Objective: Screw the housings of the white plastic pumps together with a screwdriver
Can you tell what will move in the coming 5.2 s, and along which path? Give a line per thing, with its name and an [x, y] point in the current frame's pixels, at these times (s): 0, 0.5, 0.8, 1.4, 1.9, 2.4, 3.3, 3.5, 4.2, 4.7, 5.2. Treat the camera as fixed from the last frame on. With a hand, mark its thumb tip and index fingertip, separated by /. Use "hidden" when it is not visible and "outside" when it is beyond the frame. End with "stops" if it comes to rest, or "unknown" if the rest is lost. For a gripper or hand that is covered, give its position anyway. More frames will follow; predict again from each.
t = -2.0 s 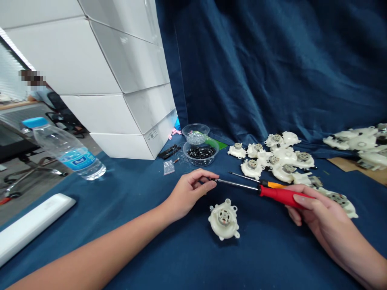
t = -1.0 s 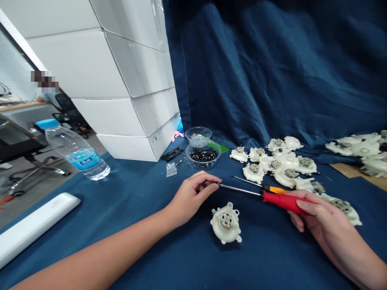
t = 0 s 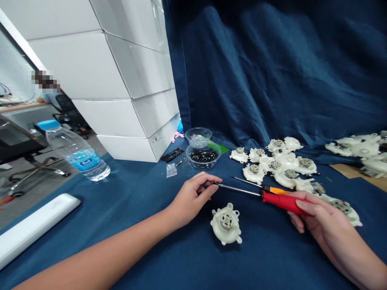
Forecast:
right hand: [294, 196]/[287, 202] [294, 195]/[288, 203] [294, 198]/[283, 196] [288, 202]/[285, 192] [285, 207]/[286, 189] [293, 196]/[286, 190] [297, 195]/[290, 193] [297, 194]/[290, 192] [295, 197]/[290, 193] [292, 199]/[286, 191] [294, 197]/[286, 191]

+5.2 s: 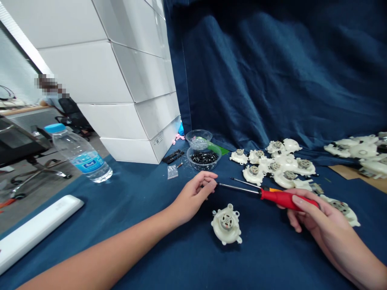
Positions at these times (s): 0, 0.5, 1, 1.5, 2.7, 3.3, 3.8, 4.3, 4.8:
small black screw: [216, 184] [218, 188] [219, 190] stops
left hand: [216, 182]/[219, 179] [220, 187]/[222, 185] [219, 185]/[223, 191] [222, 193]/[221, 198] [215, 180]/[223, 195] [220, 188]/[219, 196] [221, 190]/[219, 198] [222, 192]/[220, 200] [218, 185]/[222, 196]

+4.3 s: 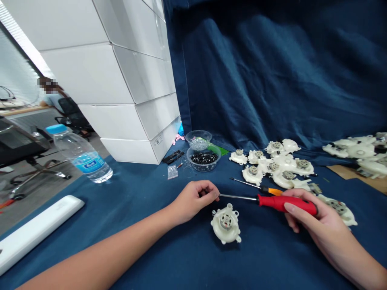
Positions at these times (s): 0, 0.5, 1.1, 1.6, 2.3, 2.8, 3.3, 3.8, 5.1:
red-handled screwdriver: [272, 202] [272, 200] [283, 192] [289, 195] [284, 198] [279, 202] stops
white plastic pump: [226, 225] [226, 225] [226, 225] [226, 225] [215, 186] [214, 185] [218, 183] [220, 183] [226, 182]
small black screw: [218, 195] [219, 192] [226, 176] [232, 181] [223, 193] [221, 197] [222, 195] [223, 194] [226, 192]
left hand: [221, 192]/[219, 200] [218, 184]/[222, 196] [212, 178]/[215, 186] [235, 262]/[232, 209] [220, 198]/[219, 178] [214, 197]/[215, 176] [212, 197]/[222, 176] [211, 197]/[226, 174] [221, 205]/[231, 176]
right hand: [284, 202]/[283, 196] [286, 201]/[282, 195] [301, 191]/[290, 196] [302, 191]/[290, 192] [300, 193]/[293, 194] [294, 196]/[291, 197] stops

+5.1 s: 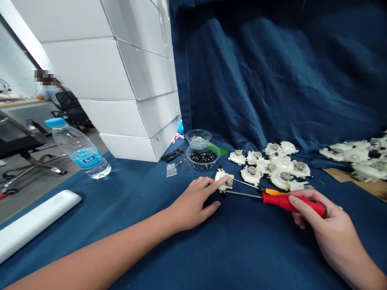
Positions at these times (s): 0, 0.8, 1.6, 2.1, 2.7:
white plastic pump: [224, 181] [222, 180] [216, 178] stops
left hand: [219, 204]/[229, 176] [217, 202]/[224, 173] [225, 210]/[221, 195] [220, 198]/[218, 194] [218, 202]/[217, 200]

